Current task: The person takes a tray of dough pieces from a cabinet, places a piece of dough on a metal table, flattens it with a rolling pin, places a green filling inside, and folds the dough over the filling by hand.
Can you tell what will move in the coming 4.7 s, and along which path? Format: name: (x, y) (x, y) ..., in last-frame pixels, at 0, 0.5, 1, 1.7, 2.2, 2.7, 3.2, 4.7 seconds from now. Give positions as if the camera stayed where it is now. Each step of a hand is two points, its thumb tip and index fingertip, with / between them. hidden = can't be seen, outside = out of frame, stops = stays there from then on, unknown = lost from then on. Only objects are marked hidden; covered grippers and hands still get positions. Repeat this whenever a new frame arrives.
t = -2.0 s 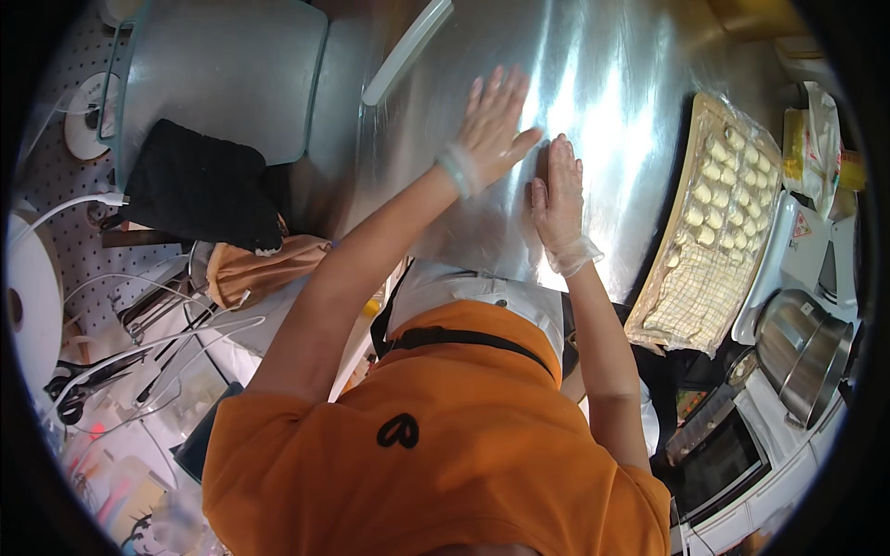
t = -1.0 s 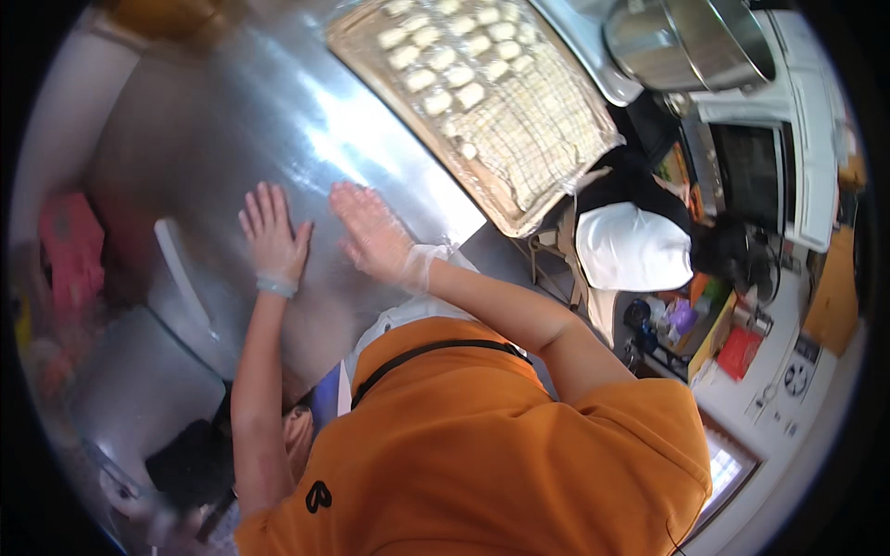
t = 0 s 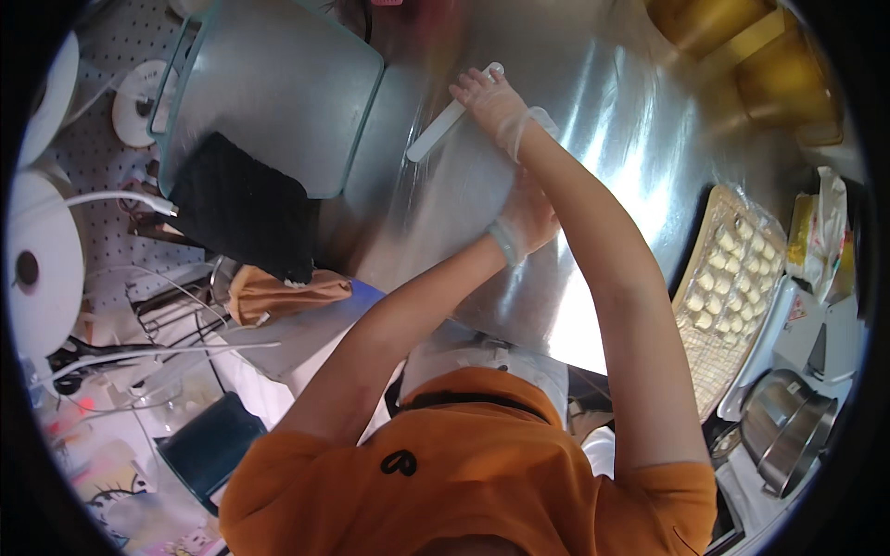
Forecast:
translucent white rolling pin: (453, 113) (533, 217) (534, 224) (537, 242) (508, 226) (542, 261) (539, 230) (545, 200)
left hand: (567, 201)/(566, 162) (525, 188)/(518, 147) (523, 201)/(519, 161) (581, 221)/(609, 204) (537, 210)/(572, 187) (586, 235)/(614, 210) (528, 192)/(513, 154) (527, 157)/(499, 124)
right hand: (476, 105)/(459, 88) (555, 232)/(559, 209) (552, 223)/(579, 196) (522, 258)/(562, 253) (496, 259)/(516, 234) (530, 280)/(560, 270) (566, 243)/(571, 226) (556, 175)/(576, 153)

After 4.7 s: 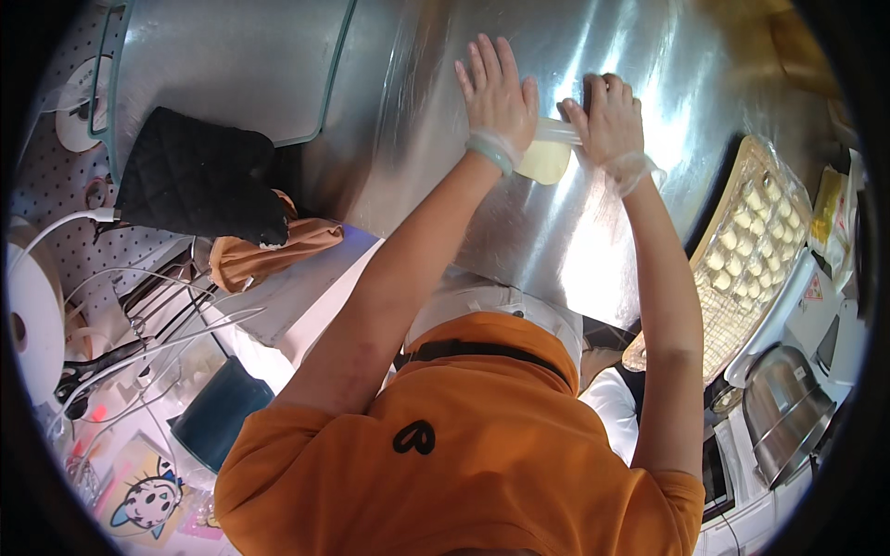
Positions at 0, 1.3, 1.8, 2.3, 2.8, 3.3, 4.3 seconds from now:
translucent white rolling pin: (553, 131) (578, 151) (571, 160) (588, 131) (555, 121) (536, 168) (560, 149)
left hand: (532, 80)/(498, 43) (568, 83)/(561, 41) (591, 109)/(601, 68) (558, 81)/(536, 35) (512, 103)/(485, 69) (579, 129)/(605, 102) (541, 130)/(525, 86)
right hand: (567, 102)/(591, 78) (581, 170)/(588, 151) (568, 172)/(599, 169) (592, 145)/(590, 128) (555, 127)/(552, 100) (526, 181)/(564, 167) (571, 157)/(564, 117)

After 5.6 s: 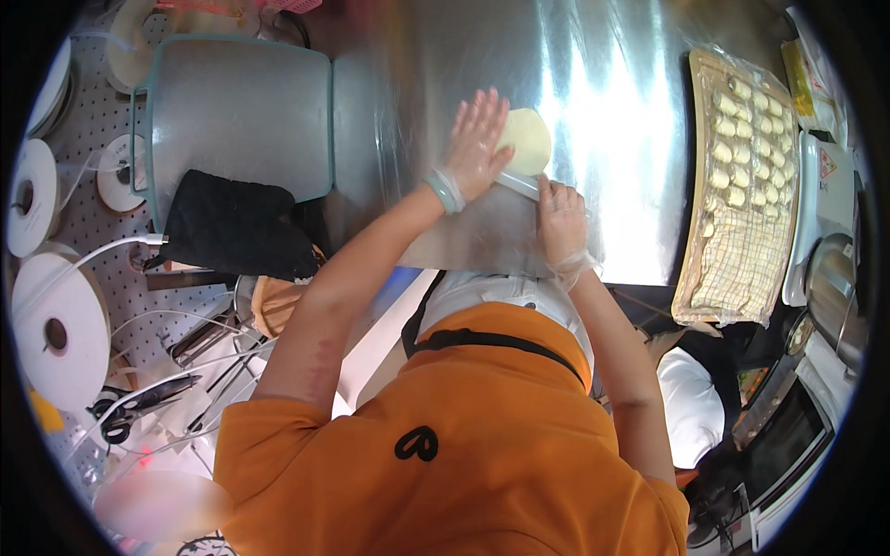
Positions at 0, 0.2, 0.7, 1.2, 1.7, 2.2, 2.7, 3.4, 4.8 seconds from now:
translucent white rolling pin: (523, 186) (521, 161) (498, 171) (563, 178) (552, 129) (516, 95) (525, 95) (528, 82) (438, 155)
left hand: (515, 143)/(508, 97) (539, 102)/(541, 56) (501, 133)/(510, 91) (582, 132)/(595, 93) (507, 94)/(473, 62) (481, 86)/(443, 70) (494, 81)/(456, 57) (489, 67)/(449, 43) (447, 196)/(429, 200)
right hand: (544, 201)/(546, 171) (536, 191)/(542, 163) (514, 206)/(515, 171) (554, 204)/(575, 179) (574, 144)/(567, 126) (508, 81)/(518, 60) (551, 122)/(547, 105) (567, 117)/(565, 103) (560, 115)/(559, 88)

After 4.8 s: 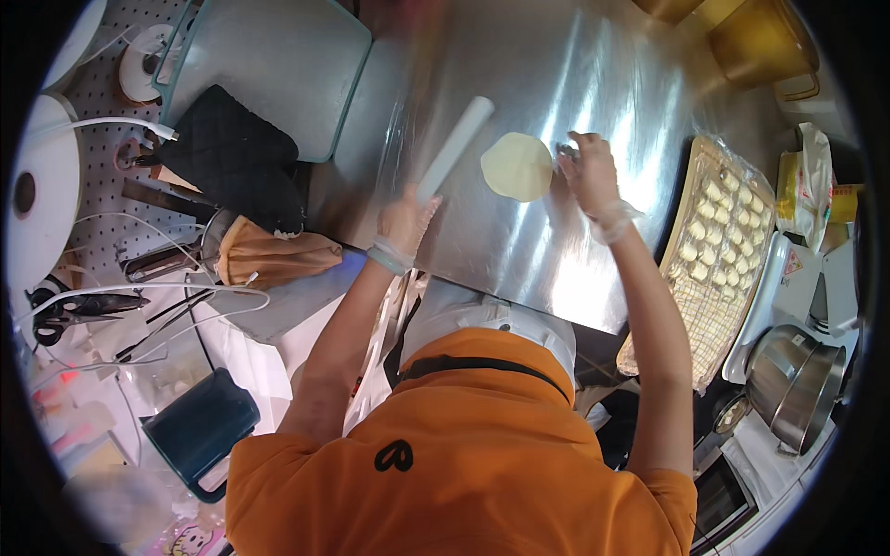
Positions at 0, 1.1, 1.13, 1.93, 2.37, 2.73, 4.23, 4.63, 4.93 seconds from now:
translucent white rolling pin: (448, 157) (458, 141) stops
pale round piece of dough: (517, 167) (509, 169) (509, 169) (506, 184) (509, 239) (539, 299) (704, 459) (725, 462) (723, 439)
left hand: (439, 199)/(419, 199) (460, 164)/(440, 130) (469, 163)/(453, 127) (492, 196)/(503, 186) (486, 244)/(493, 233) (491, 119)/(581, 210) (731, 422)/(709, 424) (744, 445)/(718, 439) (739, 426)/(715, 422)
right hand: (564, 158)/(570, 134) (531, 151)/(531, 147) (530, 153)/(530, 148) (524, 206)/(523, 190) (513, 247)/(511, 234) (570, 285)/(573, 266) (677, 455)/(697, 466) (716, 434)/(712, 441) (678, 437)/(677, 437)

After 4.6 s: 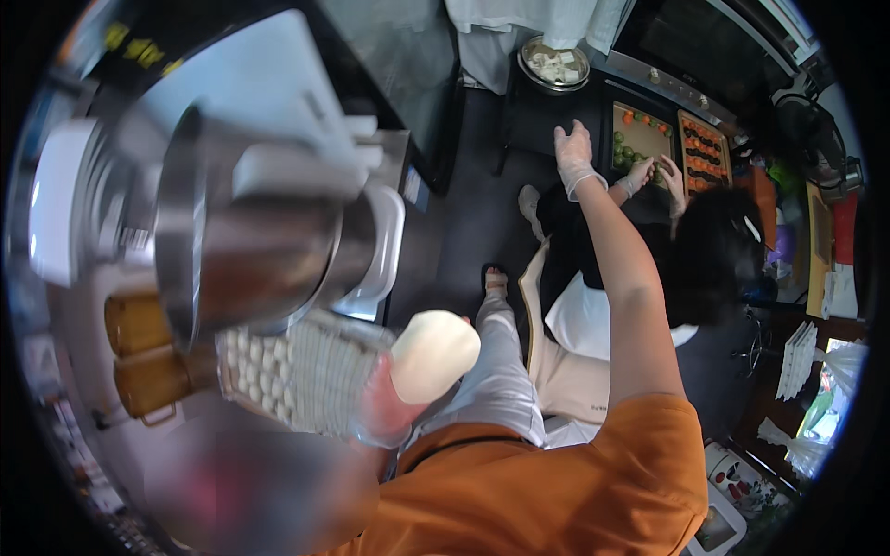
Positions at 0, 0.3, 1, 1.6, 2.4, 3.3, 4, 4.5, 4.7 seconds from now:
pale round piece of dough: (434, 356) (482, 252) (496, 211) (501, 213) (510, 205) (445, 358) outside (320, 552) (297, 541)
green filling ball: hidden hidden hidden hidden hidden (518, 261) (273, 456) (260, 456) (260, 456)
green filling ball: hidden hidden hidden hidden hidden (520, 278) (335, 393) (263, 430) (253, 433)
green filling ball: hidden hidden hidden hidden hidden (541, 279) (374, 394) (297, 436) (276, 447)
left hand: (374, 347)/(442, 322) (440, 230)/(478, 246) (469, 185)/(492, 212) (474, 187)/(496, 214) (483, 178)/(504, 209) (405, 364)/(446, 334) outside outside/(306, 546) (292, 554)/(286, 533)
right hand: (559, 130)/(578, 123) (606, 148)/(609, 147) (618, 167)/(620, 137) (616, 153)/(620, 136) (625, 166)/(635, 157) (536, 243)/(511, 265) (281, 460)/(272, 440) (266, 435)/(253, 430) (257, 444)/(244, 431)

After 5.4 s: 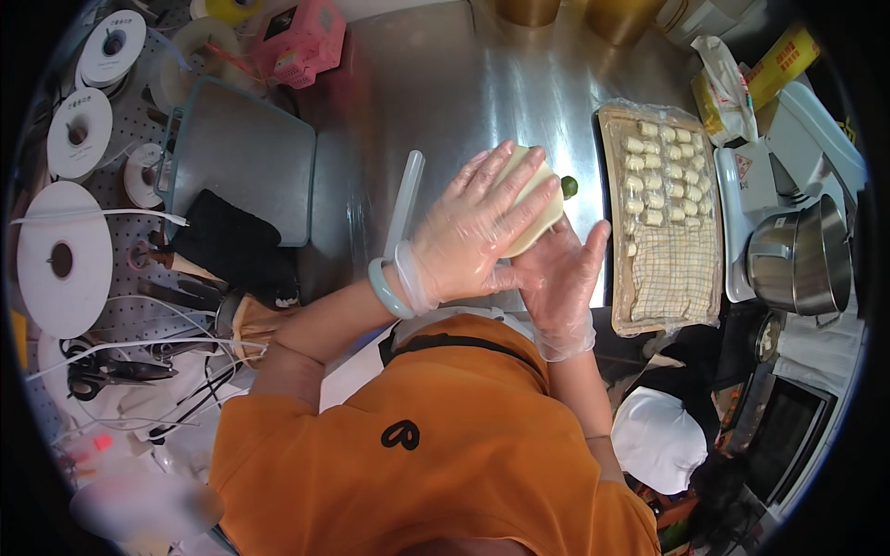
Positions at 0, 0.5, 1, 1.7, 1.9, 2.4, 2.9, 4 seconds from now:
pale round piece of dough: (533, 202) (549, 218) (550, 219) (538, 232) (533, 241) (539, 238) (518, 277) (509, 270)
left hand: (542, 281)/(556, 181) (575, 283)/(574, 174) (569, 267)/(578, 188) (558, 309)/(569, 205) (551, 281)/(553, 216) (529, 334)/(542, 180) (545, 323)/(556, 242) (541, 307)/(543, 233)
right hand: (595, 216)/(531, 180) (564, 217)/(540, 192) (586, 195)/(542, 189) (576, 207)/(533, 202) (579, 239)/(530, 221) (572, 242)/(533, 217) (558, 241)/(519, 243) (545, 276)/(513, 252)

